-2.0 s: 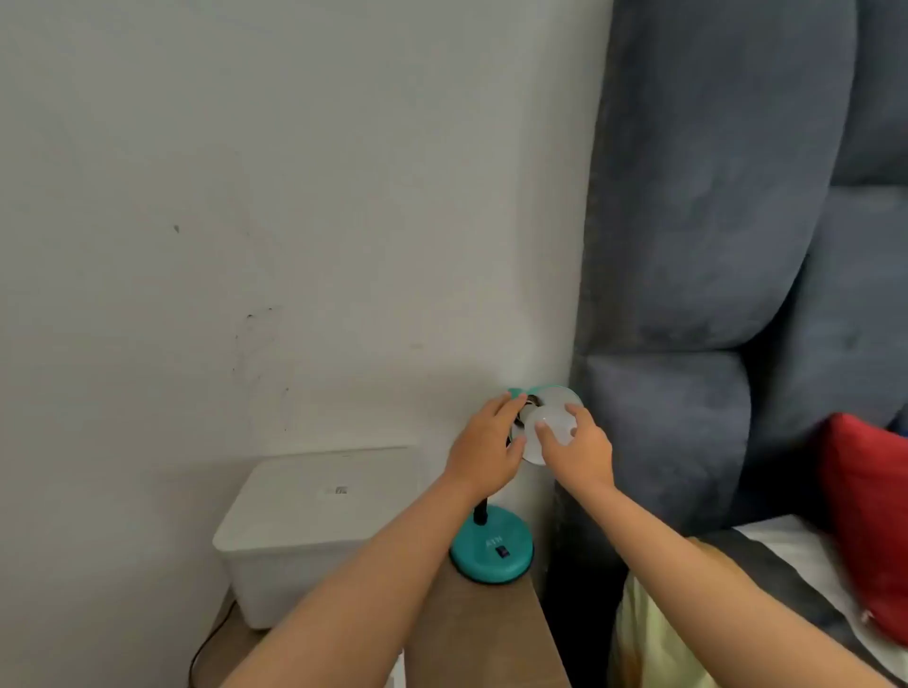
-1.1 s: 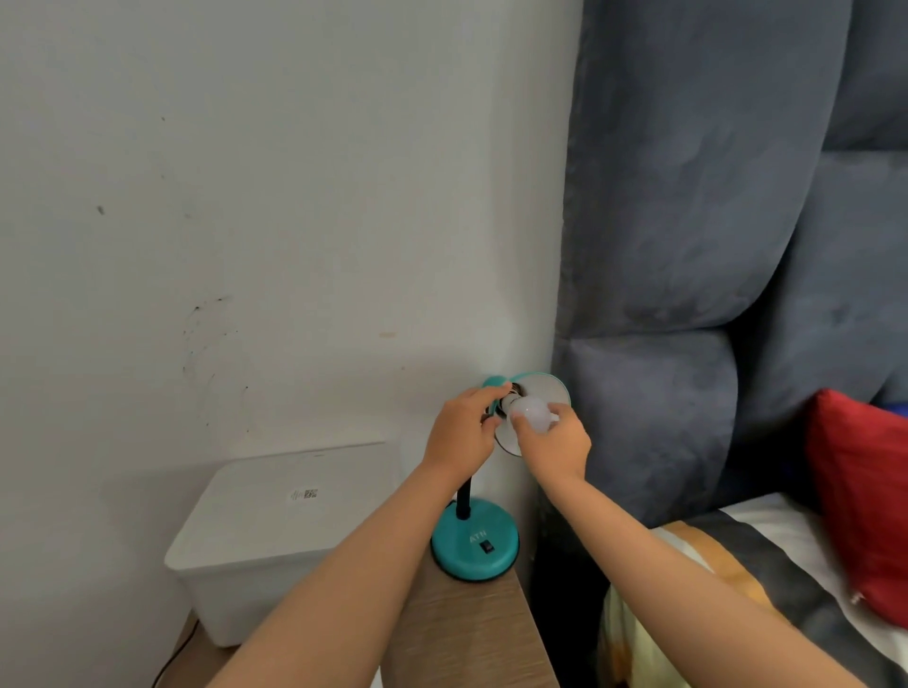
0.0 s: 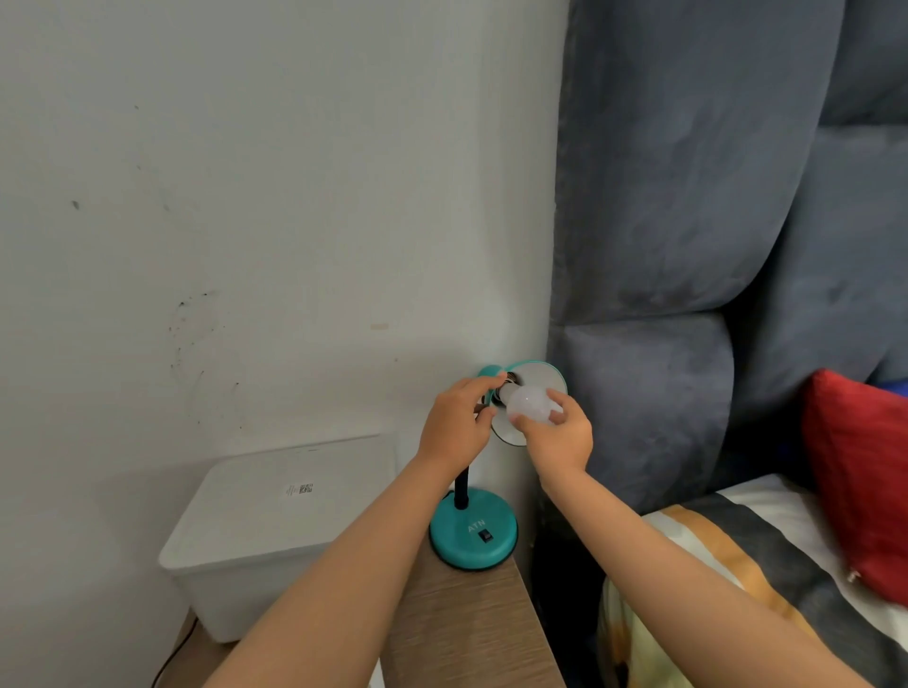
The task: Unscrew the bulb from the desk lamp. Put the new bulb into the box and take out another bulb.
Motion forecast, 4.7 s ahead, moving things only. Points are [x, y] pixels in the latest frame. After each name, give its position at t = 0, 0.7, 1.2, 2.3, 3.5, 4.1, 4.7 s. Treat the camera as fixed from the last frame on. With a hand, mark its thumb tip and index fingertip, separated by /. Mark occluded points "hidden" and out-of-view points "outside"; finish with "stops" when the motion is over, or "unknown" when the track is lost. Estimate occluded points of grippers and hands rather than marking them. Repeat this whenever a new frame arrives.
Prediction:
white light bulb: [529, 404] [525, 407] [529, 404] [536, 401] [419, 674] stops
blue and white bulb carton: [372, 678] [372, 678] [372, 678] [372, 678] [342, 668] [338, 673] [345, 679]
left hand: [490, 409]/[505, 374] [490, 410]/[506, 377] [490, 409]/[505, 376] [494, 408]/[504, 373] outside/[314, 634] outside/[298, 605] outside/[302, 607]
right hand: [514, 412]/[547, 393] [511, 426]/[533, 387] [513, 406]/[551, 391] [521, 400]/[545, 387] [383, 642]/[397, 614] [355, 649]/[356, 611] [304, 663]/[329, 617]

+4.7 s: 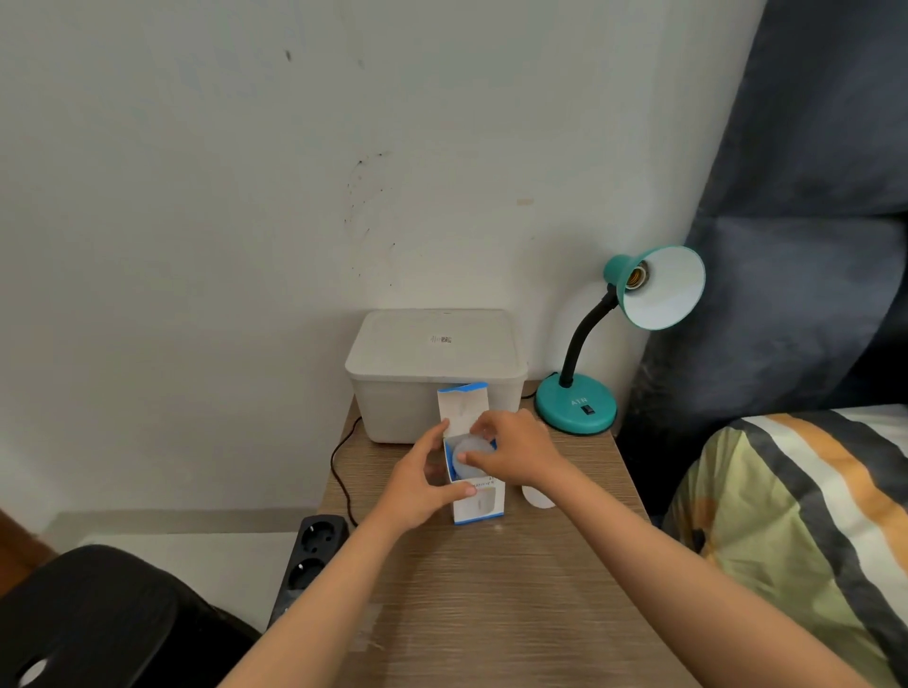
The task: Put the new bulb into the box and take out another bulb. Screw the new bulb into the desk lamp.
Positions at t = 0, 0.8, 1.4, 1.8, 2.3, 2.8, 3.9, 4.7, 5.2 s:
white light bulb: [471, 455] [538, 450] [518, 465] [553, 443] [699, 317] [674, 285] [667, 285] stops
blue and white bulb carton: [475, 479] [480, 477] [477, 476] [478, 474] [488, 497] stops
left hand: [478, 491]/[451, 421] [480, 487]/[458, 441] [482, 486]/[469, 445] [487, 480]/[467, 440] [594, 353]/[579, 313] [632, 302]/[640, 254] [630, 305]/[642, 264] stops
right hand: [459, 453]/[471, 432] [522, 418]/[525, 418] [490, 461]/[493, 456] [538, 444]/[532, 418] [680, 322]/[710, 293] [657, 296]/[687, 267] [654, 284]/[686, 273] [651, 294]/[683, 269] [650, 292]/[682, 272]

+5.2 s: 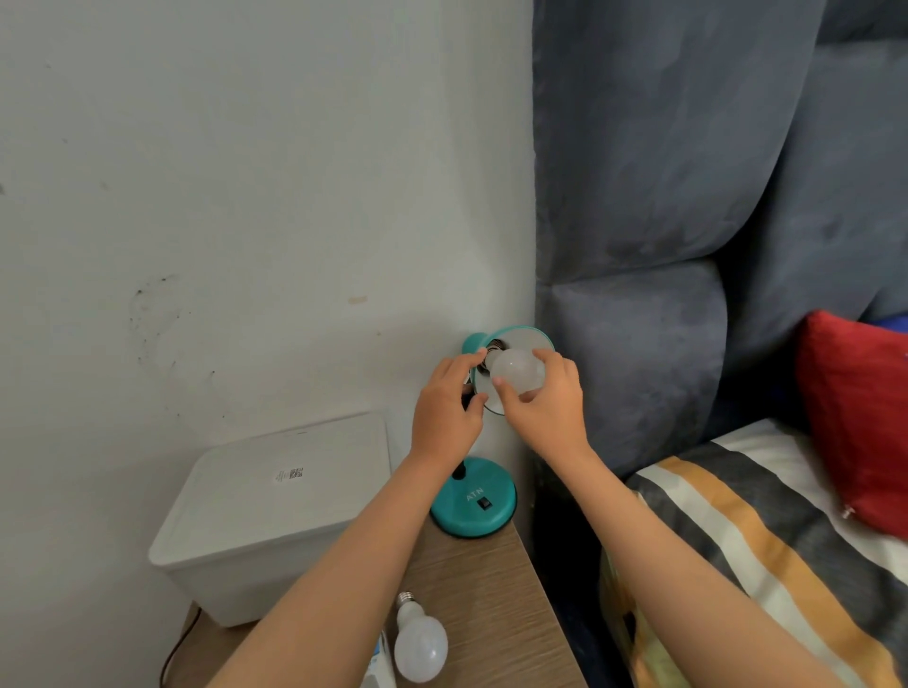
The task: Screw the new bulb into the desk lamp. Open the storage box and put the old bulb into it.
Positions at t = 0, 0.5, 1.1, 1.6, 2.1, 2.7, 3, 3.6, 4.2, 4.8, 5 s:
left hand: [486, 397]/[487, 354] [486, 397]/[487, 353] [486, 397]/[487, 353] [486, 397]/[486, 353] [486, 397]/[487, 354] [487, 397]/[488, 355] [487, 398]/[488, 356] [486, 397]/[489, 355] [417, 457]/[390, 410] [257, 536]/[187, 500] [258, 538]/[184, 498]
right hand: [501, 377]/[531, 349] [505, 371]/[538, 357] [510, 372]/[537, 354] [499, 385]/[527, 349] [503, 379]/[530, 351] [501, 380]/[529, 351] [498, 391]/[513, 341] [500, 386]/[519, 345] [453, 433]/[456, 404] [298, 537]/[364, 451] [304, 536]/[360, 456]

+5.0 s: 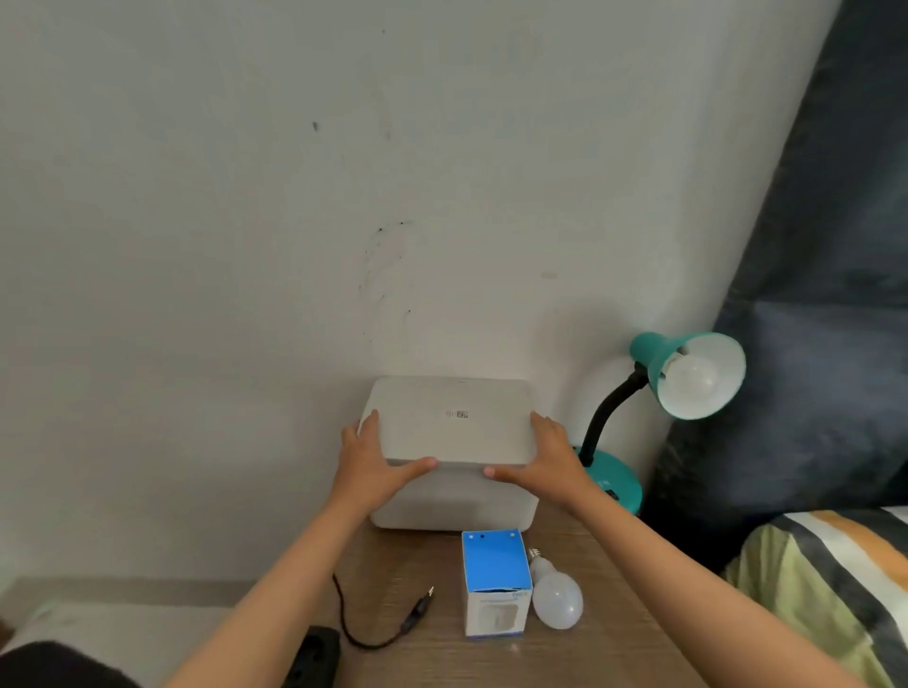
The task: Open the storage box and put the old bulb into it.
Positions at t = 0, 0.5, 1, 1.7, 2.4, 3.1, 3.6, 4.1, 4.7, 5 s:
white light bulb: [555, 594] [555, 594] [555, 594] [555, 594] [555, 594] [556, 588] [595, 509] [489, 400] [484, 409] [484, 412]
white storage box lid: [450, 418] [452, 414] [451, 398] [537, 668] outside stops
left hand: [437, 460]/[373, 410] [429, 448]/[371, 398] [433, 443]/[364, 392] outside outside [433, 478]/[356, 443] [429, 455]/[356, 433] [426, 453]/[372, 445] [427, 451]/[366, 438] [436, 488]/[369, 477]
right hand: [477, 470]/[520, 417] [482, 460]/[525, 399] [488, 454]/[534, 384] outside outside [548, 606]/[568, 572] [586, 529]/[613, 493] [489, 408]/[501, 381] [498, 409]/[503, 381] [558, 507]/[556, 467]

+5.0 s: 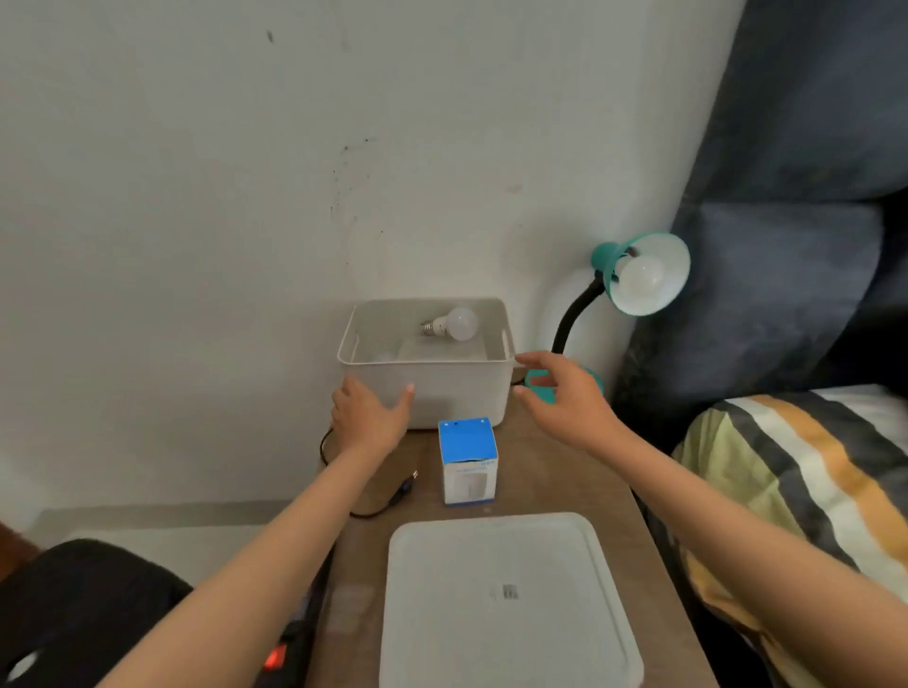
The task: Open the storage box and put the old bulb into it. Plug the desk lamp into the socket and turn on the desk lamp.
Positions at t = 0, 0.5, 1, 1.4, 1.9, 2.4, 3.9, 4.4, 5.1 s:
white storage box lid: [505, 603] [497, 587] [488, 540] [452, 380] [428, 332] stops
left hand: [413, 384]/[353, 381] [453, 660]/[408, 606] [432, 632]/[389, 578] [383, 419]/[359, 397] [372, 340]/[358, 334] [396, 325]/[367, 304] [405, 327]/[397, 337] [342, 516]/[315, 487] [324, 584]/[279, 535]
right hand: [517, 387]/[516, 357] [586, 637]/[594, 576] [565, 611]/[580, 556] [513, 407]/[529, 377] [472, 338]/[487, 330] [459, 319]/[480, 298] [443, 328]/[459, 342] [382, 463]/[376, 441] [389, 508]/[393, 502]

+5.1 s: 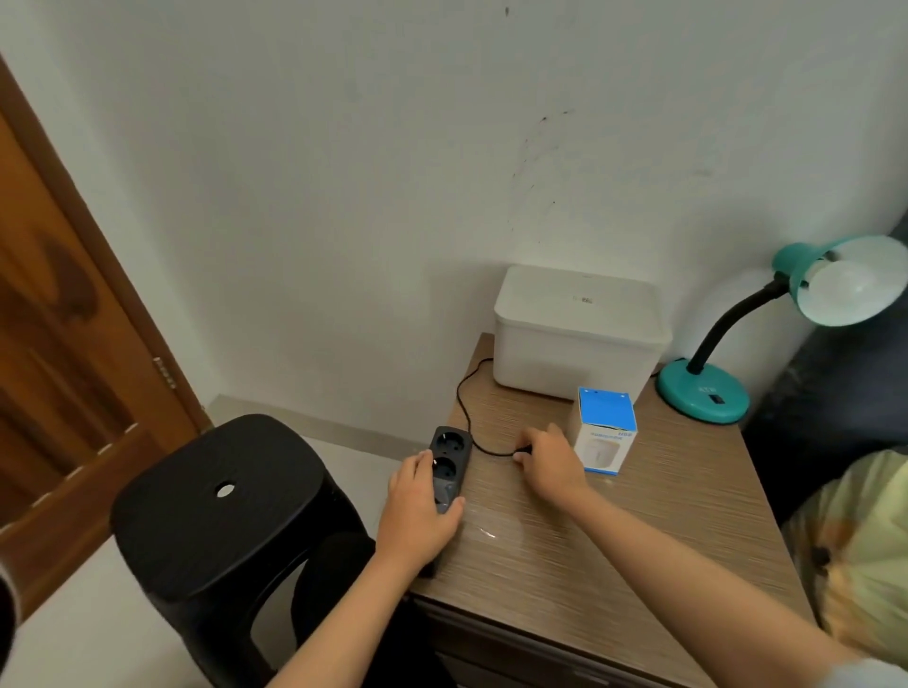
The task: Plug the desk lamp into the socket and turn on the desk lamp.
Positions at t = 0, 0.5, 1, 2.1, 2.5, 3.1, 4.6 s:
black plug with cord: [524, 451] [493, 438] [458, 437] [450, 435] stops
left hand: [464, 491]/[430, 443] [463, 490]/[430, 443] [463, 487]/[430, 449] [457, 484]/[432, 456] [513, 502]/[492, 459] [723, 475]/[706, 433] [711, 459]/[683, 420]
right hand: [516, 450]/[519, 447] [478, 441]/[482, 433] [453, 436]/[455, 429] [448, 437]/[452, 437] [553, 502]/[546, 504] [736, 432]/[735, 422] [691, 408]/[714, 397]

